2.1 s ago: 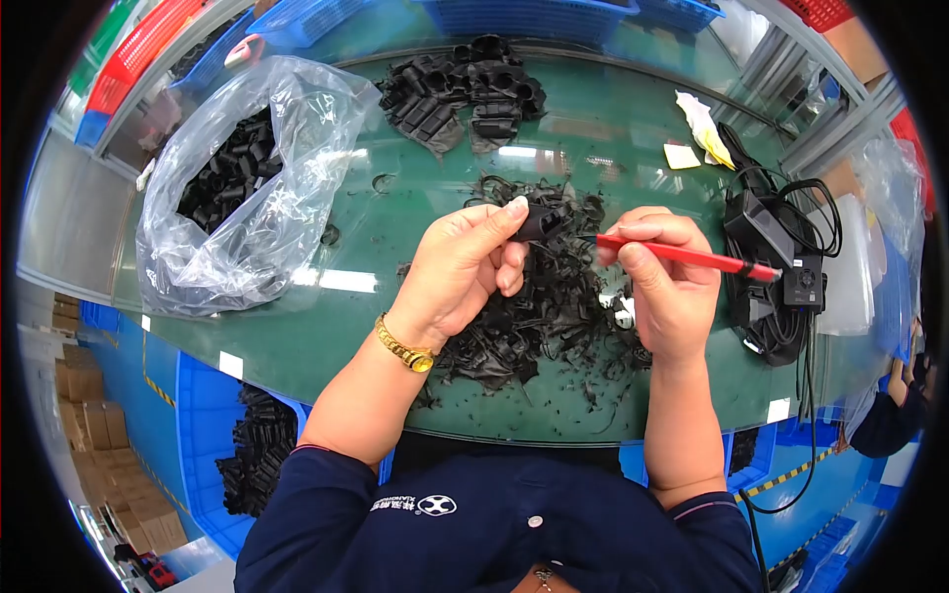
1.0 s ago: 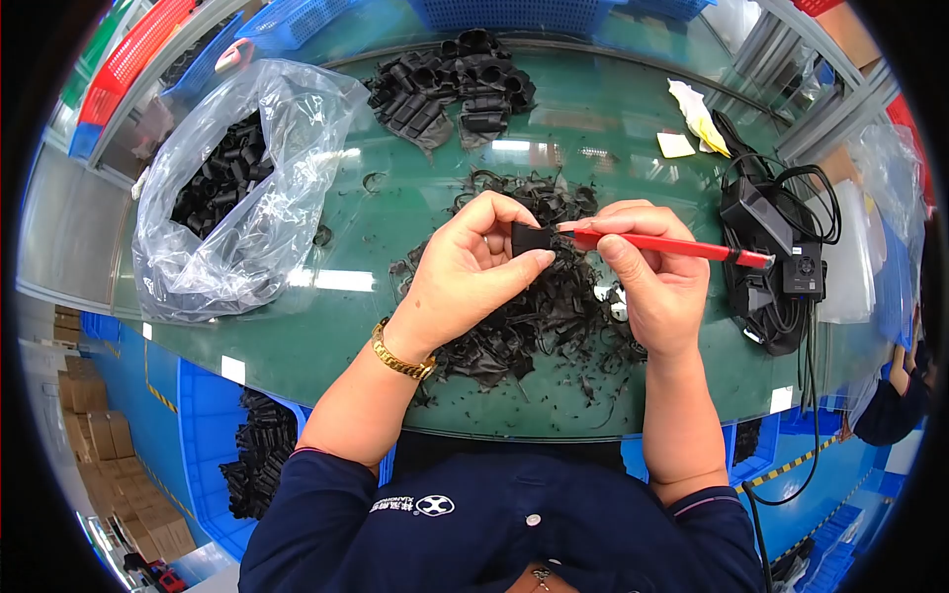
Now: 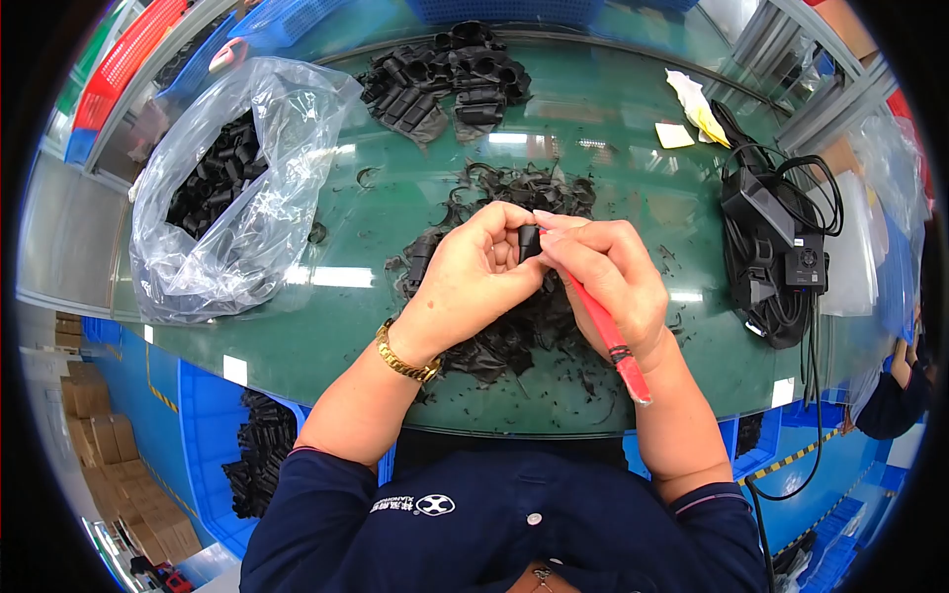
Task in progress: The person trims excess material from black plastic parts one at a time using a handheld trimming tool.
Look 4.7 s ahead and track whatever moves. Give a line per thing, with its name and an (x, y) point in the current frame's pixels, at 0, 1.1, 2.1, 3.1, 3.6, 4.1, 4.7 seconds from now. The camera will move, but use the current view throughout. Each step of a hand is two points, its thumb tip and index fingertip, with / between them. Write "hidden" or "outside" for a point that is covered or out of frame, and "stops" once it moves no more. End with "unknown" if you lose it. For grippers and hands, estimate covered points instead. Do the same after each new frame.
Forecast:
red trimming knife: (602, 320) (672, 236) (657, 255) (655, 254) (672, 242) (667, 197) (635, 197)
left hand: (542, 265)/(540, 234) (541, 246)/(529, 225) (545, 255)/(533, 238) (536, 249)/(538, 226) (542, 252)/(541, 231) (534, 249)/(549, 221) (554, 259)/(539, 233)
right hand: (551, 262)/(550, 236) (605, 231)/(603, 215) (592, 222)/(594, 200) (579, 249)/(580, 226) (603, 216)/(611, 197) (617, 218)/(595, 197) (586, 231)/(590, 230)

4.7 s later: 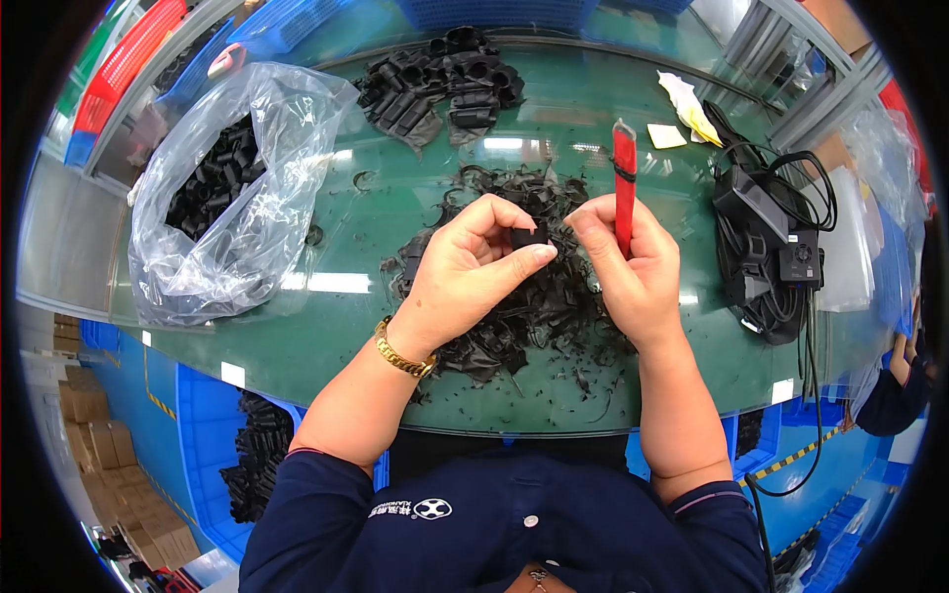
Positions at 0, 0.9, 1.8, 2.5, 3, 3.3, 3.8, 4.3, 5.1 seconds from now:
red trimming knife: (624, 193) (600, 201) (594, 179) (597, 185) (623, 203) (651, 236) (606, 277) (629, 240) (640, 261)
black plastic sleeve part: (528, 240) (544, 246) (552, 230) hidden hidden hidden hidden hidden hidden
black plastic sleeve part: hidden hidden hidden (489, 267) (493, 258) (486, 213) (507, 211) (515, 221) (516, 228)
strip of joined black plastic parts: hidden hidden hidden (438, 268) (462, 273) (477, 255) (500, 266) (504, 277) (488, 277)
left hand: (545, 255)/(531, 230) (534, 245)/(537, 224) (533, 229)/(522, 226) (254, 178)/(281, 158) (506, 271)/(489, 239) (494, 214)/(483, 203) (514, 237)/(509, 228) (517, 251)/(508, 244) (491, 230)/(501, 216)
right hand: (577, 226)/(581, 226) (587, 225)/(588, 225) (575, 216)/(565, 228) (570, 216)/(552, 219) (623, 189)/(570, 211) (596, 221)/(580, 203) (550, 249)/(557, 231) (573, 222)/(575, 212) (565, 244)/(565, 224)

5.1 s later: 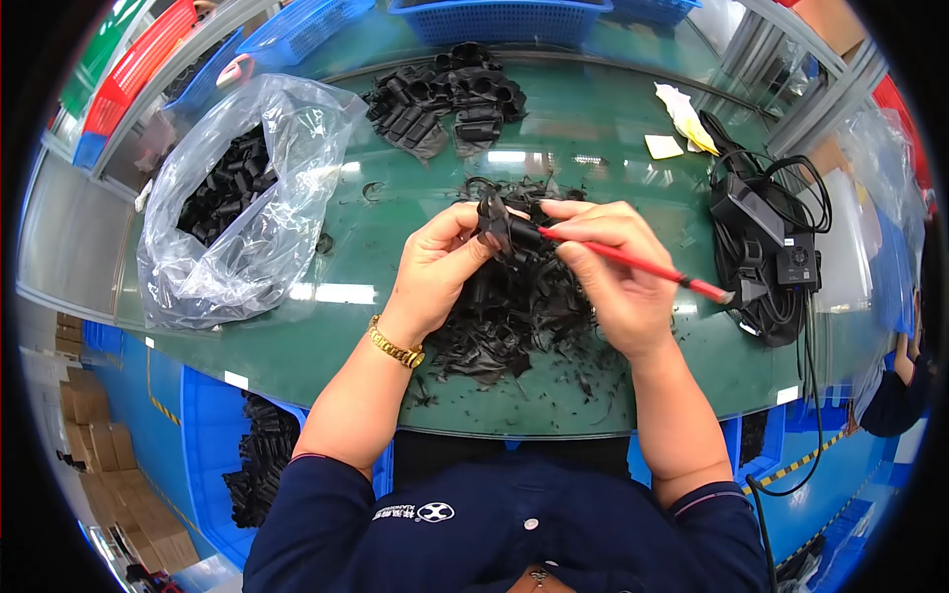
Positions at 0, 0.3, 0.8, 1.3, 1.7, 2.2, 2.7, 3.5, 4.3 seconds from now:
red trimming knife: (635, 262) (646, 234) (546, 308) (620, 222) (692, 195) (637, 213) (652, 268) (660, 237) (666, 214)
black plastic sleeve part: (519, 234) (525, 236) (470, 199) (519, 237) (608, 184) (542, 218) (523, 226) (520, 236) (526, 252)
strip of joined black plastic parts: (492, 282) (506, 293) (462, 273) (479, 305) (412, 288) (418, 261) stops
left hand: (495, 237)/(505, 223) (510, 258)/(517, 253) (450, 208)/(459, 212) (493, 236)/(502, 237) (435, 236)/(439, 235) (537, 226)/(527, 214) (489, 204)/(501, 229) (490, 212)/(499, 238) (532, 252)/(526, 239)
right hand: (564, 248)/(564, 229) (578, 231)/(578, 219) (504, 341)/(492, 335) (571, 230)/(564, 218) (655, 184)/(644, 175) (613, 208)/(597, 198) (574, 250)/(586, 228) (598, 233)/(602, 215) (620, 209)/(612, 192)

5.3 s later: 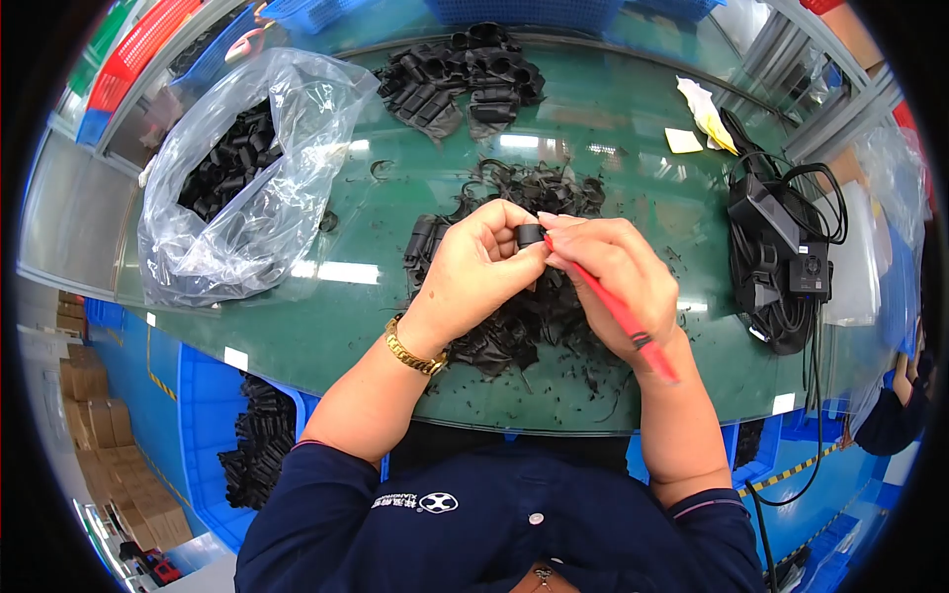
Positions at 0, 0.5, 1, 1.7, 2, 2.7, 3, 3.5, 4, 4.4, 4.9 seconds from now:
red trimming knife: (614, 308) (700, 227) (684, 224) (643, 266) (692, 209) (601, 191) (635, 186) (640, 204) (654, 190) (647, 197) (638, 208)
black plastic sleeve part: (529, 237) (554, 249) (555, 257) (543, 244) (554, 238) (555, 230) (544, 225) (558, 245) hidden hidden hidden
left hand: (546, 250)/(541, 231) (548, 254)/(552, 232) (547, 252)/(561, 229) (556, 255)/(553, 232) (544, 236)/(544, 217) (498, 192)/(528, 209) (516, 209)/(535, 225) (534, 225)/(538, 234) (247, 162)/(276, 148) (403, 202)/(404, 198) (506, 280)/(482, 274)
right hand: (561, 256)/(566, 243) (638, 201)/(640, 192) (623, 228)/(622, 212) (602, 231)/(607, 206) (637, 199)/(630, 183) (582, 224)/(568, 248) (595, 219)/(586, 252) (588, 234)/(585, 228) (610, 209)/(597, 208) unknown

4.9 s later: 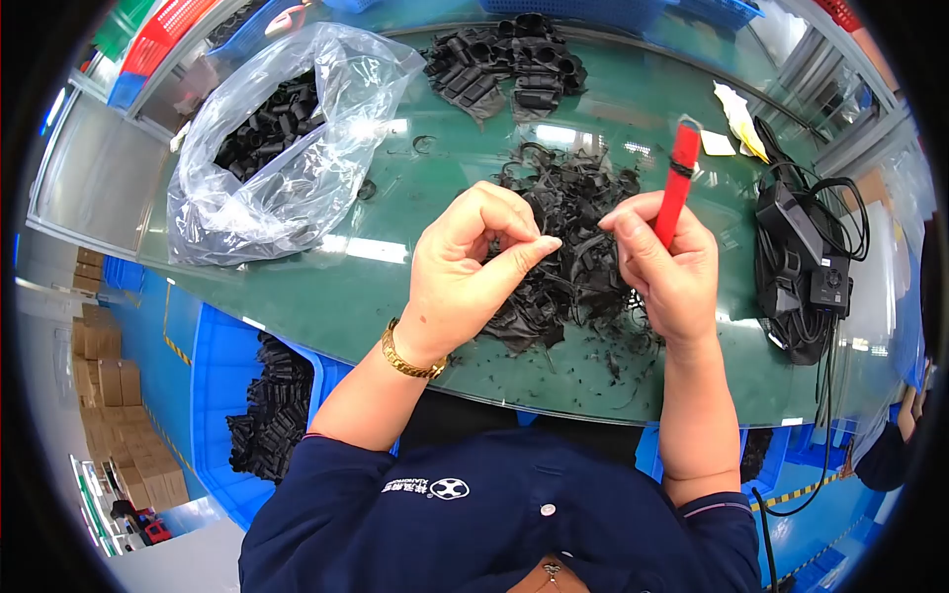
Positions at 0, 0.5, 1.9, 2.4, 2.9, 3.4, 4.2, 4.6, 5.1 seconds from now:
red trimming knife: (675, 193) (673, 202) (689, 188) (676, 220) (684, 243) (642, 260) (681, 218) (649, 173) (737, 163)
black plastic sleeve part: hidden hidden hidden (519, 183) (585, 184) (574, 203) (530, 155) (590, 205) (682, 161)
strip of joined black plastic parts: (466, 215) (466, 215) (466, 215) (510, 224) (555, 234) (556, 257) (498, 226) (534, 257) (487, 278)
left hand: (546, 250)/(524, 240) (564, 259)/(546, 245) (514, 205)/(499, 202) (522, 200)/(509, 191) (576, 192)/(575, 185) (574, 213)/(571, 208) (498, 141)/(517, 163) (564, 199)/(560, 201) (538, 211)/(531, 203)
right hand: (625, 215)/(614, 219) (608, 234)/(604, 223) (670, 187)/(632, 218) (633, 208)/(617, 199) (622, 214)/(627, 192) (603, 219)/(601, 205) (623, 230)/(612, 222) (609, 206)/(608, 216) (705, 165)/(682, 182)

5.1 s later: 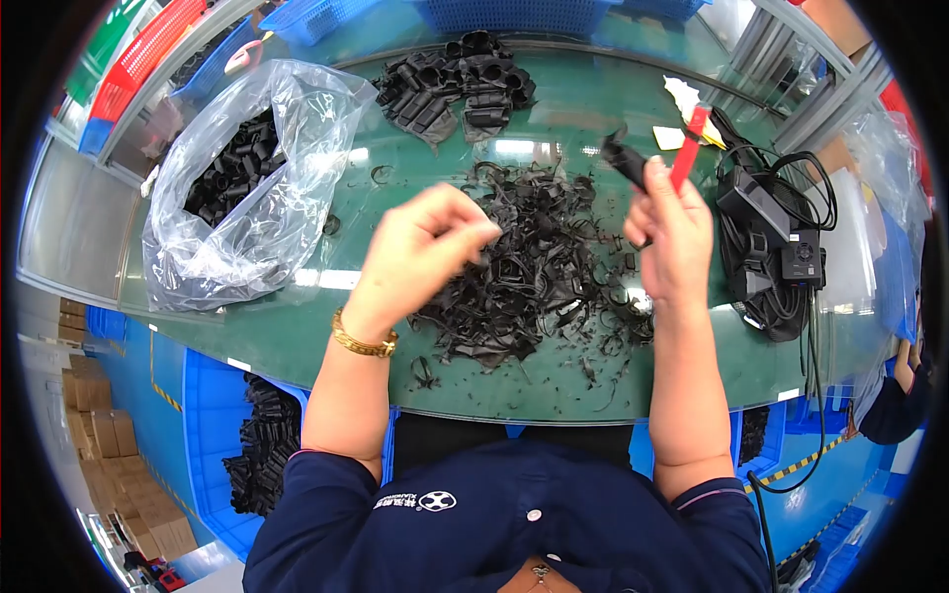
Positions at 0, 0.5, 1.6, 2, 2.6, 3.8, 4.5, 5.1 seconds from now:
red trimming knife: (685, 157) (607, 172) (650, 216) (649, 234) (647, 231) (650, 222) (605, 276) (647, 215)
black plastic sleeve part: (629, 163) (537, 194) (542, 236) (538, 235) (545, 244) (531, 233) (528, 233) (533, 238)
left hand: (491, 231)/(483, 224) (543, 211)/(528, 173) (544, 253)/(541, 189) (548, 254)/(546, 187) (555, 264)/(554, 192) (542, 243)/(536, 221) (540, 247)/(533, 225) (547, 248)/(531, 232)
right hand: (653, 163)/(632, 183) (588, 197)/(565, 217) (579, 228)/(577, 211) (572, 229)/(573, 219) (568, 233)/(571, 220) (582, 230)/(581, 212) (551, 237)/(554, 223) (579, 223)/(578, 209)

